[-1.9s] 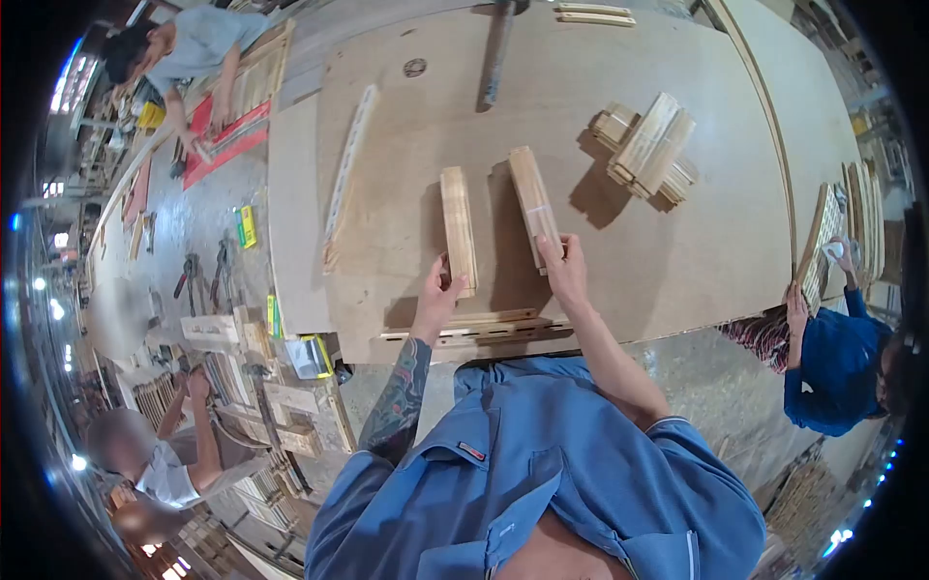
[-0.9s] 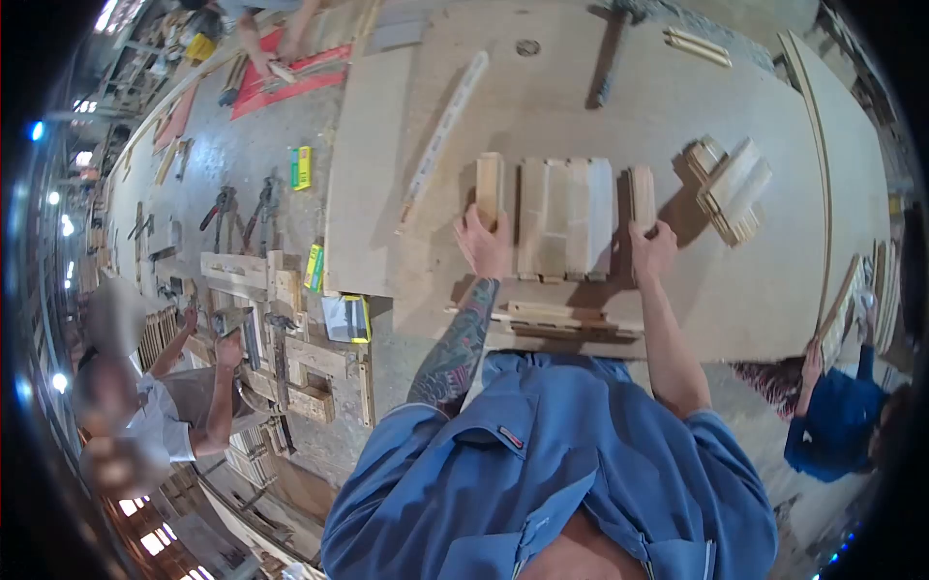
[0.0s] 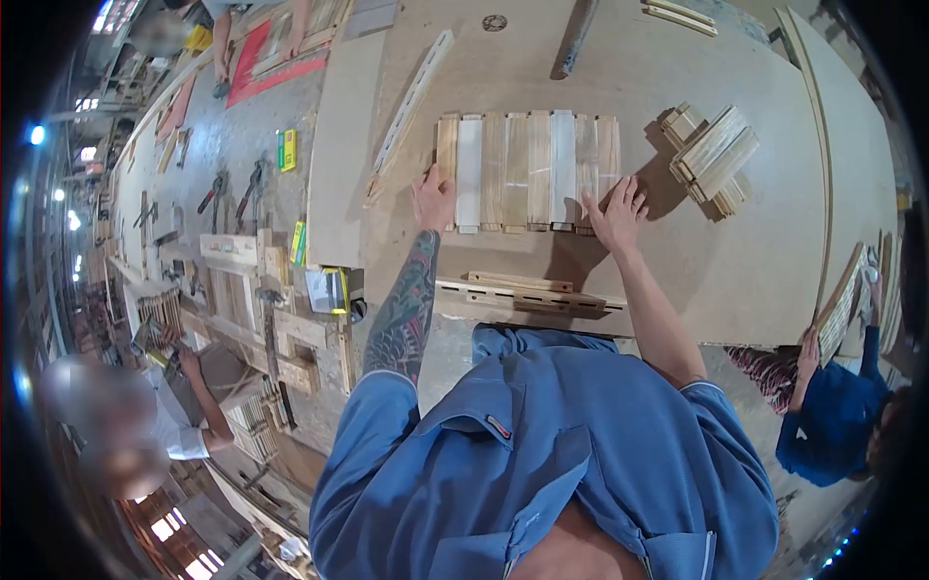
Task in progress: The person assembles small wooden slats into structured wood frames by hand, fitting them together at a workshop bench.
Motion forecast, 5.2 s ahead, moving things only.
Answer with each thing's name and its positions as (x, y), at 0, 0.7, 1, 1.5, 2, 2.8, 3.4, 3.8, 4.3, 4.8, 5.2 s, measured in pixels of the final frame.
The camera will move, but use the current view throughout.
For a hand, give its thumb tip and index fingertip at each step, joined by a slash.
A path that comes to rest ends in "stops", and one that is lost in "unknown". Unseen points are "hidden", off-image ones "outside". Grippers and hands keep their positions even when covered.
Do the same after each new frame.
brown wooden slat: (493, 171) (496, 194) (508, 237) (435, 242) hidden hidden hidden hidden hidden hidden hidden
whitish wooden slat: (469, 174) (469, 174) (469, 174) (469, 174) (469, 174) (476, 233) hidden hidden hidden hidden hidden
tan wooden slat: (447, 162) (420, 187) (420, 187) (420, 187) (420, 187) (420, 187) (420, 187) (435, 170) (479, 289) hidden hidden
tan wooden slat: (517, 171) (517, 171) (517, 171) (517, 171) (517, 171) (517, 171) (517, 171) (517, 171) (517, 171) (517, 171) (468, 182)
left hand: (447, 181)/(430, 163) (512, 261)/(493, 232) (454, 310)/(437, 281) (314, 292)/(301, 271) (420, 293)/(410, 265) (358, 256)/(393, 229) (449, 300)/(430, 263) (453, 296)/(431, 258) (435, 285)/(431, 264) (492, 294)/(479, 268) (499, 312)/(486, 274)
right hand: (584, 194)/(629, 177) (568, 268)/(583, 248) (465, 271)/(471, 264) (399, 298)/(405, 280) (414, 294)/(413, 276) (448, 271)/(450, 257) (445, 303)/(447, 294) (447, 197)/(472, 187) (478, 296)/(479, 281) (489, 310)/(484, 285) (474, 226)/(482, 193)

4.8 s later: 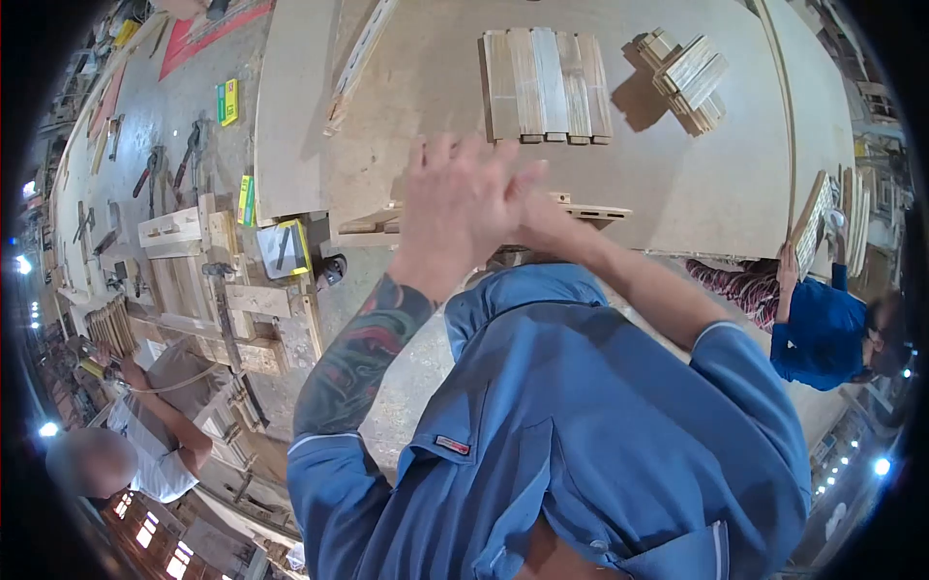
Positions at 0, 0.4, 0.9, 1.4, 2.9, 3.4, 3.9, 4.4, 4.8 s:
tan wooden slat: (501, 84) (456, 87) (629, 100) (629, 112) stops
tan wooden slat: (525, 84) (525, 84) (525, 84) (479, 110) hidden hidden hidden hidden hidden
tan wooden slat: (573, 87) (573, 87) (573, 87) (573, 87) (571, 117) (570, 173) hidden hidden hidden
reddish wooden slat: (595, 88) (595, 88) (595, 88) (595, 88) (595, 88) (595, 88) (595, 88) (574, 101) (628, 163)
left hand: (532, 171)/(505, 150) (547, 188)/(520, 152) (536, 177)/(492, 151) (529, 172)/(486, 145) (609, 190)/(557, 153) (602, 168)/(562, 146) (640, 206)/(599, 172) (670, 191)/(627, 156) (653, 177)/(619, 151)
right hand: (489, 226)/(480, 198) (456, 141)/(464, 105) (631, 116)/(637, 109) (495, 138)/(503, 106) (574, 161)/(593, 143) (542, 205)/(539, 192) (553, 203)/(543, 182) (575, 150)/(599, 136) (581, 204)/(579, 191)

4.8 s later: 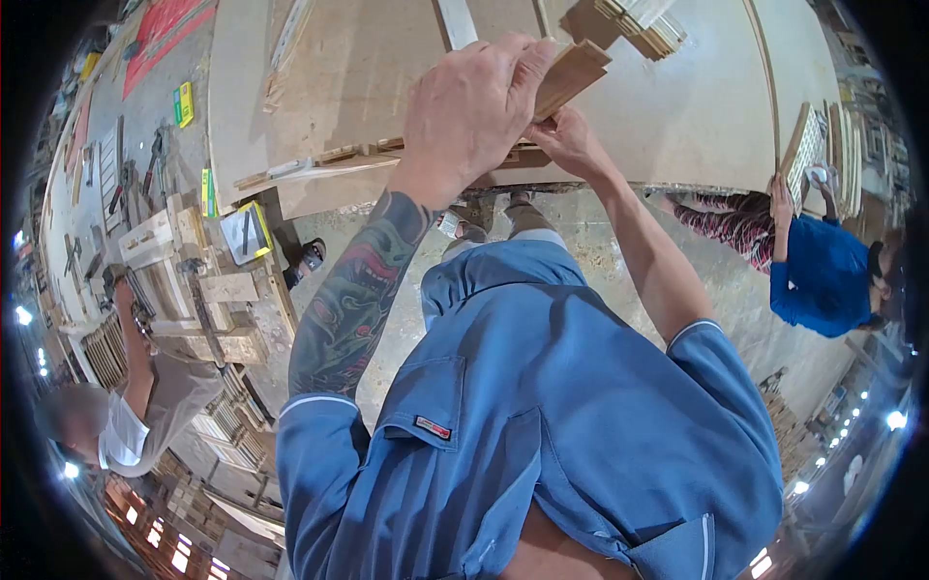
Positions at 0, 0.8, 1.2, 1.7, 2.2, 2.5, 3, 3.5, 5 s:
tan wooden slat: (553, 17) (553, 17) (553, 17) (553, 17) (553, 17) (565, 34) (619, 96) (590, 143) outside
whitish wooden slat: (457, 22) (461, 17) (453, 39) (594, 104) (576, 130) stops
reddish wooden slat: (566, 80) hidden hidden hidden hidden hidden hidden hidden outside
left hand: (553, 50)/(524, 44) (570, 71)/(516, 58) (578, 70)/(522, 61) (574, 77)/(516, 65) (570, 66)/(508, 55) (571, 69)/(513, 49) (564, 73)/(512, 47) (580, 79)/(514, 53) outside
right hand: (519, 128)/(516, 117) (475, 86)/(469, 58) (474, 65)/(486, 53) (548, 137)/(542, 125) (540, 149)/(542, 140) (567, 60)/(589, 42) (585, 119)/(576, 116) (576, 150)/(573, 145) (499, 83)/(510, 50)

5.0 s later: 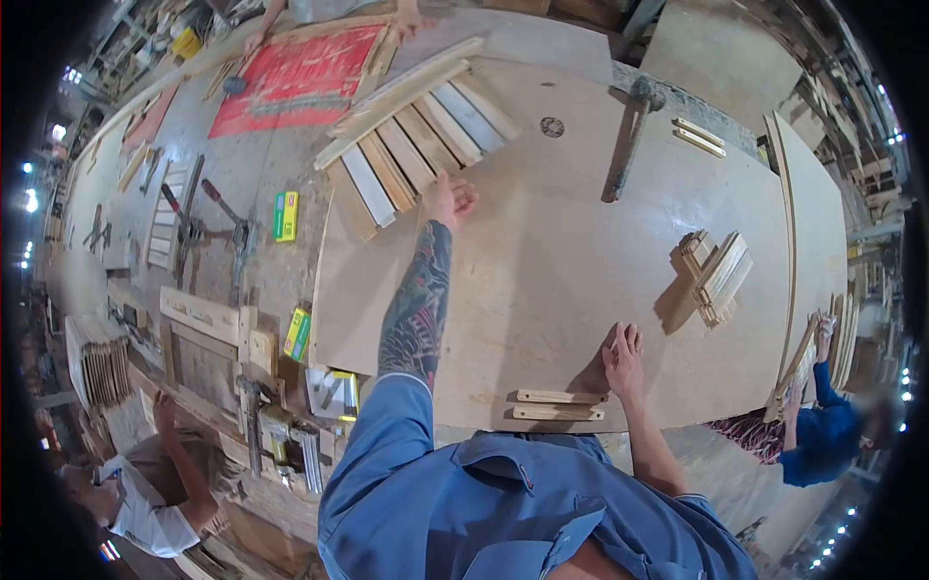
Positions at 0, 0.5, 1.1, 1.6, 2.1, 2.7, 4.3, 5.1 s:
bundle of wooden slats: (718, 268) (718, 268) (720, 266) (638, 293) (561, 268) (512, 260) hidden hidden
bundle of wooden slats: (732, 280) (732, 280) (732, 280) (680, 294) (607, 277) (631, 282) hidden hidden
left hand: (443, 171)/(460, 180) (559, 297)/(547, 295) (713, 271)/(694, 276) (625, 321)/(617, 314) (575, 299)/(539, 273) (531, 289)/(504, 270) (546, 341)/(536, 312) (716, 397)/(724, 374)
right hand: (606, 352)/(622, 324) (669, 380)/(673, 366) (736, 329)/(731, 332) (666, 335)/(663, 321) (590, 302)/(617, 289) (617, 298)/(630, 302) (695, 349)/(695, 341) (744, 408)/(760, 417)

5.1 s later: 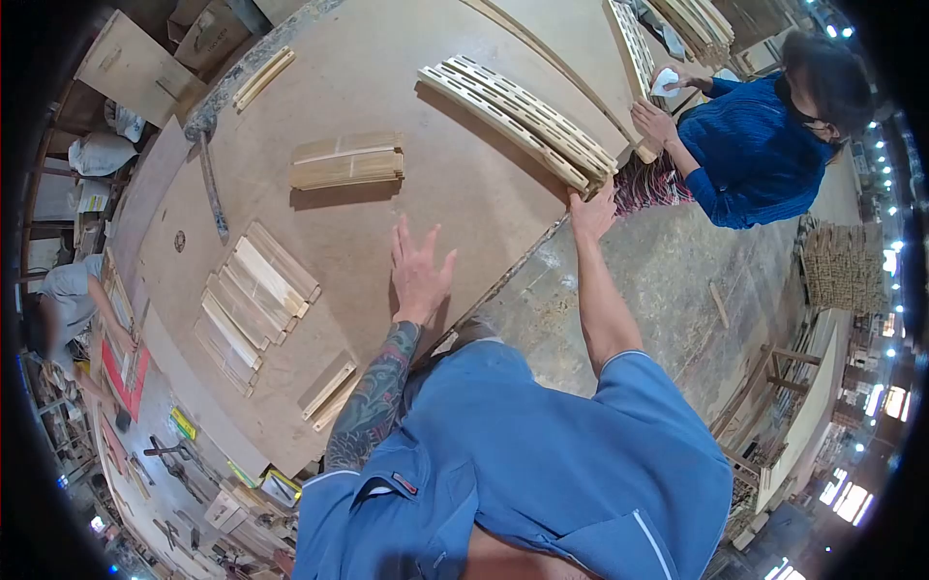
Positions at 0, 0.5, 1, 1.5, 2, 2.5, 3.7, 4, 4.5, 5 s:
long slotted wooden rail: (502, 128) (441, 165) (200, 395) (158, 414) (275, 446) (275, 470) stops
long slotted wooden rail: (512, 122) (458, 156) (213, 365) (194, 374) stops
brown wooden slat: (228, 345) (228, 345) (228, 345) (228, 345) (228, 345) (219, 337) (273, 433) hidden hidden hidden
pale wooden slat: (232, 328) (232, 328) (232, 328) (232, 328) (232, 328) (232, 328) (232, 328) (232, 328) (240, 348) (250, 379)
left hand: (452, 256)/(433, 227) (487, 215)/(462, 210) (264, 414)/(256, 407) (198, 424)/(193, 422) (316, 428)/(308, 416) (237, 357)/(216, 354) (193, 496)/(183, 480) (228, 473)/(227, 454) (229, 466)/(225, 453) (201, 479)/(204, 463)
right hand: (572, 192)/(611, 177) (474, 262)/(495, 250) (390, 379)/(390, 360) (337, 426)/(324, 401) (347, 396)/(330, 390) (294, 345)/(289, 333) (273, 461)/(270, 452) (279, 463)/(264, 458) (274, 385)/(252, 369) (261, 425)/(259, 416)

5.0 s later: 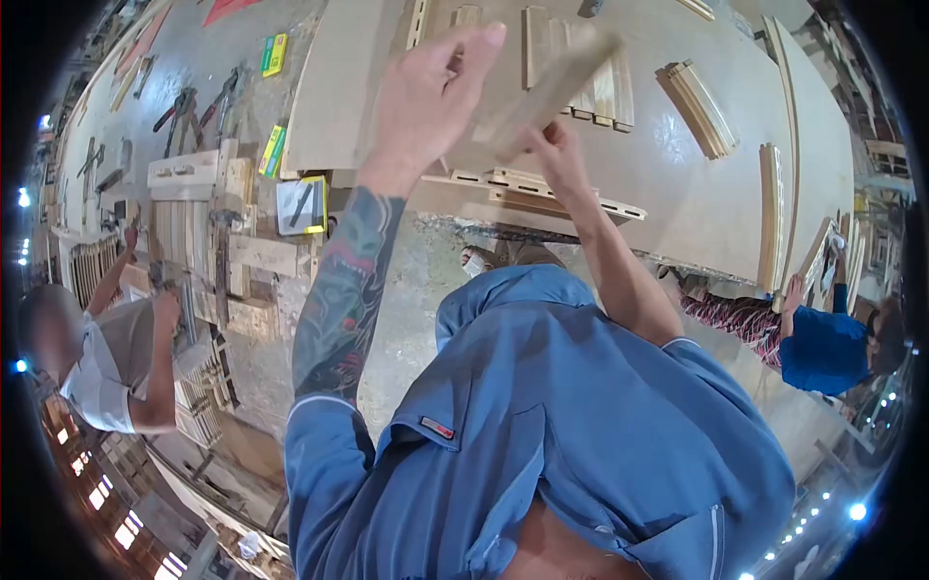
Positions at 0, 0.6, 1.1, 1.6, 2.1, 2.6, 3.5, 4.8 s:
tan wooden slat: (466, 20) (466, 20) (464, 37) (559, 138) hidden hidden hidden hidden
tan wooden slat: (537, 39) (537, 39) (537, 39) (537, 39) (537, 39) (493, 58) (548, 180) hidden
tan wooden slat: (559, 39) (559, 39) (559, 39) (559, 39) (559, 39) (559, 39) (559, 39) (587, 184)
left hand: (493, 48)/(486, 53) (519, 77)/(506, 83) (523, 103)/(503, 108) (518, 97)/(511, 79) (564, 98)/(534, 66) (575, 119)/(527, 88) (577, 111)/(527, 90) (626, 137)/(576, 110)
right hand: (520, 128)/(516, 120) (475, 185)/(470, 170) (454, 73)/(481, 56) (515, 169)/(511, 160) (508, 193)/(500, 178) (497, 106)/(502, 78) (538, 197)/(533, 178) (575, 202)/(571, 185)

